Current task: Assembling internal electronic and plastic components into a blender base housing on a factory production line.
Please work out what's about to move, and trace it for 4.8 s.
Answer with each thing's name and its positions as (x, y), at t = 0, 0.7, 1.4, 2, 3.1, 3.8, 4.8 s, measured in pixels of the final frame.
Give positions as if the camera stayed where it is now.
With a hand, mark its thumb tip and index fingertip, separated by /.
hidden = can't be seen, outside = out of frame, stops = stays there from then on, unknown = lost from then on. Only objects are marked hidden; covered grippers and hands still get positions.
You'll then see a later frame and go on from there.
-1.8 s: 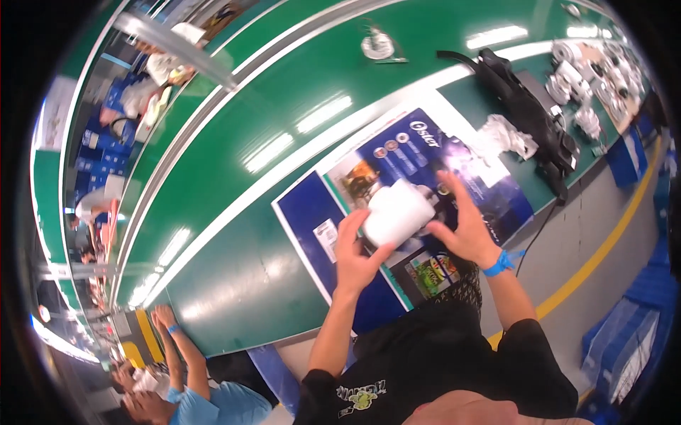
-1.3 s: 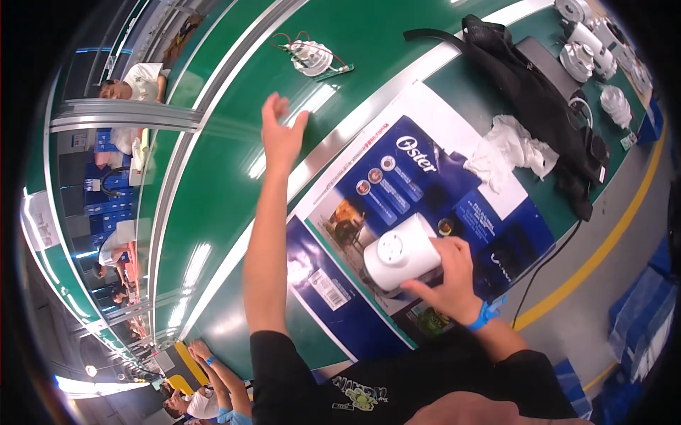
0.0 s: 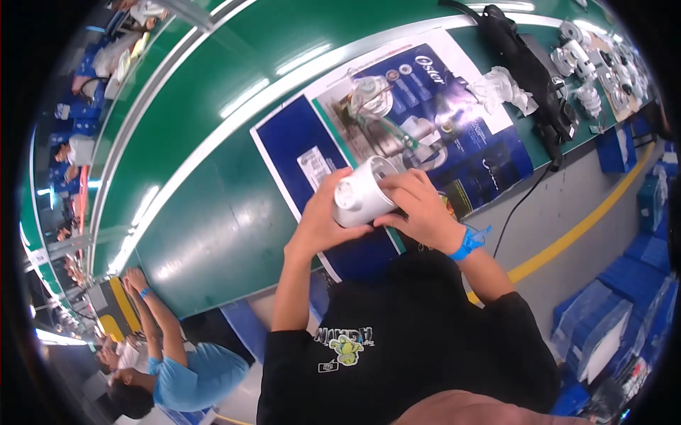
white cylindrical blender housing: (364, 192) (319, 167) (320, 183) (328, 197) hidden (330, 197) (322, 193)
narrow LED circuit board: (396, 133) (409, 144) (382, 164) (354, 213) (354, 219) (352, 227) hidden
left hand: (369, 233)/(348, 170) (331, 200)/(300, 152) (324, 226)/(306, 159) (320, 235)/(317, 171) unknown
right hand: (380, 226)/(386, 198) (390, 135)/(406, 137) (389, 158)/(389, 151) (373, 206)/(367, 201) (374, 219)/(371, 210) (374, 238)/(367, 231) (402, 159)/(403, 145)

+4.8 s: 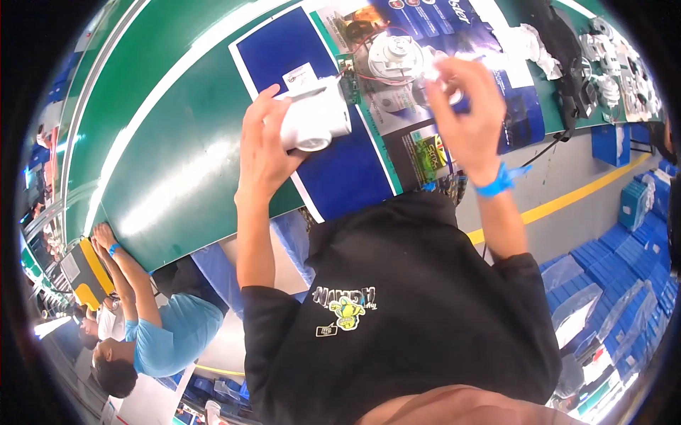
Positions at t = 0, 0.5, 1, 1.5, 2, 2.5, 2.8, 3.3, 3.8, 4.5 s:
white cylindrical blender housing: (314, 115) (295, 115) (293, 99) (295, 106) (301, 112) (302, 112) (303, 110) (298, 114) (306, 114) (311, 120)
narrow LED circuit board: hidden hidden (296, 84) (299, 88) (308, 96) (311, 97) hidden hidden hidden hidden
green circuit board: (349, 81) (349, 84) (347, 83) (352, 89) (321, 112) (311, 123) (316, 112) (308, 125) (327, 122) (333, 125)
left hand: (317, 146)/(294, 100) (302, 144)/(260, 108) (307, 125)/(252, 99) (315, 126)/(254, 106) (320, 132)/(265, 99) (318, 130)/(270, 98) (315, 128)/(270, 96) (315, 130)/(270, 99) (319, 133)/(277, 101) (321, 140)/(281, 103)
right hand: (422, 85)/(427, 69) (371, 81)/(338, 73) (337, 110)/(319, 91) (360, 106)/(339, 83) (353, 120)/(343, 89) (342, 125)/(343, 118) (341, 113)/(329, 96) (335, 128)/(333, 118) (344, 111)/(313, 84) (333, 121)/(309, 81)

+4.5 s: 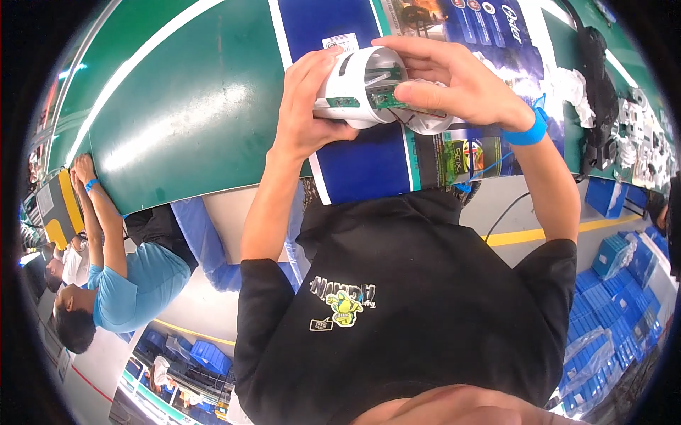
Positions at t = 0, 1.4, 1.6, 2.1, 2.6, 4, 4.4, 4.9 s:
white cylindrical blender housing: (358, 87) (425, 93) (411, 112) (405, 112) (467, 98) hidden hidden hidden
white motor assembly with wires: (428, 115) (449, 125) (424, 108) (408, 111) hidden hidden hidden hidden
left hand: (356, 111)/(337, 58) (370, 118)/(347, 70) (370, 120)/(346, 85) (363, 112)/(350, 76) (358, 126)/(363, 55) unknown
right hand: (397, 95)/(374, 46) (419, 154)/(467, 87) (402, 148)/(432, 76) (373, 147)/(412, 63) (364, 125)/(388, 27) (379, 44)/(375, 33) (416, 28)/(413, 24) (412, 33)/(411, 29)

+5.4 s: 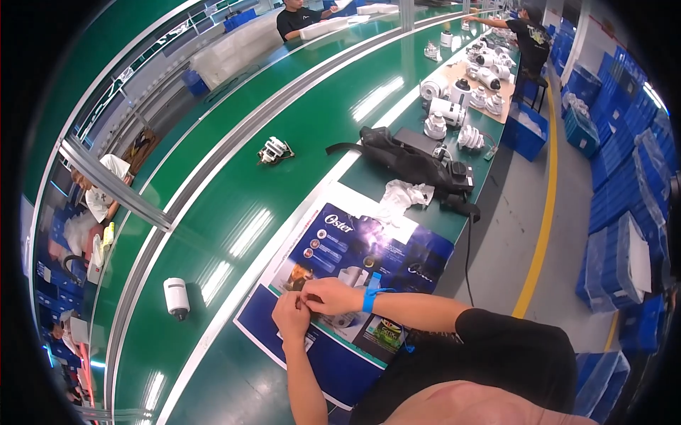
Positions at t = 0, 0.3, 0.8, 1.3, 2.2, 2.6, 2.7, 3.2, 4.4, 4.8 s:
left hand: (301, 297)/(300, 296) (302, 296)/(301, 296) (303, 296)/(301, 295) (302, 295)/(301, 295) (306, 289)/(302, 295) (306, 292)/(303, 297) (315, 291)/(311, 292) (362, 300)/(353, 292) (363, 303)/(354, 296) (361, 302)/(352, 297)
right hand: (307, 303)/(307, 300) (308, 302)/(308, 300) (309, 304)/(311, 300) (310, 305)/(311, 303) (356, 263)/(354, 267) (359, 271)/(356, 275) (360, 269)/(357, 277) (359, 297)/(347, 306) (354, 311)/(349, 308) (356, 299)/(346, 307)

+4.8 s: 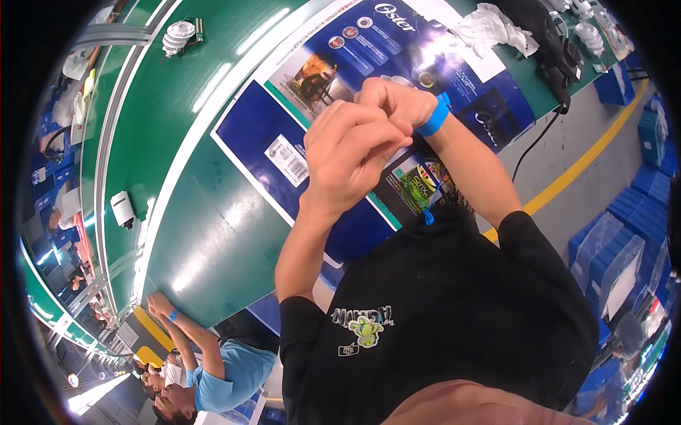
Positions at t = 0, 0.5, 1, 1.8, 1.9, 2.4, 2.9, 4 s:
left hand: (407, 140)/(399, 131) (393, 135)/(397, 129) (399, 211)/(374, 204) (396, 233)/(367, 242) (399, 236)/(369, 245) (414, 251)/(384, 261) (417, 255)/(390, 264) (443, 275)/(417, 286)
right hand: (402, 135)/(377, 138) (390, 133)/(377, 130) (341, 124)/(346, 130) (323, 114)/(318, 118) (325, 108)/(318, 114) (326, 117)/(353, 127) (343, 84)/(378, 103) (324, 103)/(350, 102)

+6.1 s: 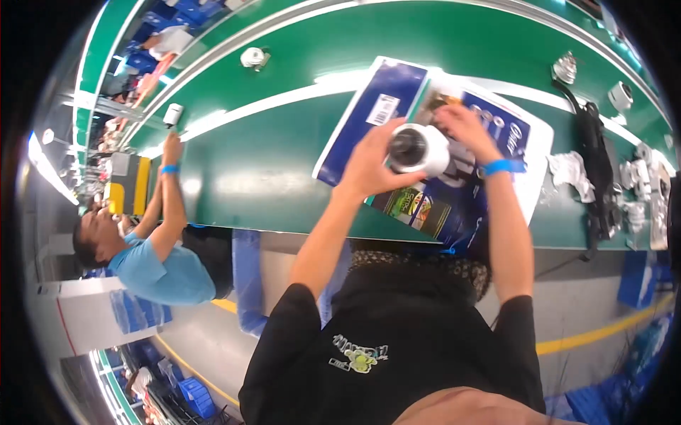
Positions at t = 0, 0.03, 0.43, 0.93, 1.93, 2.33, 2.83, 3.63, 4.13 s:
white cylindrical blender housing: (417, 150) (416, 146) (447, 128) (467, 124) (343, 103) (443, 149) (393, 243) (329, 186) (355, 178)
white motor assembly with wires: (565, 69) (565, 69) (565, 69) (551, 71) (414, 138) (413, 133) (413, 128) stops
narrow LED circuit board: hidden hidden hidden hidden hidden hidden (376, 176) (399, 181) (402, 187)
flattened blue Oster carton: (436, 154) (433, 153) (432, 168) (432, 174) stops
left hand: (409, 186)/(391, 128) (418, 179)/(402, 121) (445, 156)/(436, 102) (462, 150)/(460, 100) (339, 126)/(312, 96) (443, 180)/(395, 118) (394, 277)/(388, 207) (352, 201)/(299, 174) (364, 184)/(327, 169)
right hand: (438, 120)/(440, 120) (452, 116)/(451, 114) (473, 162)/(475, 133) (558, 78)/(578, 69) (435, 157)/(413, 113) (467, 176)/(468, 125) (413, 267)/(399, 207) (422, 185)/(420, 170) (430, 194)/(434, 187)

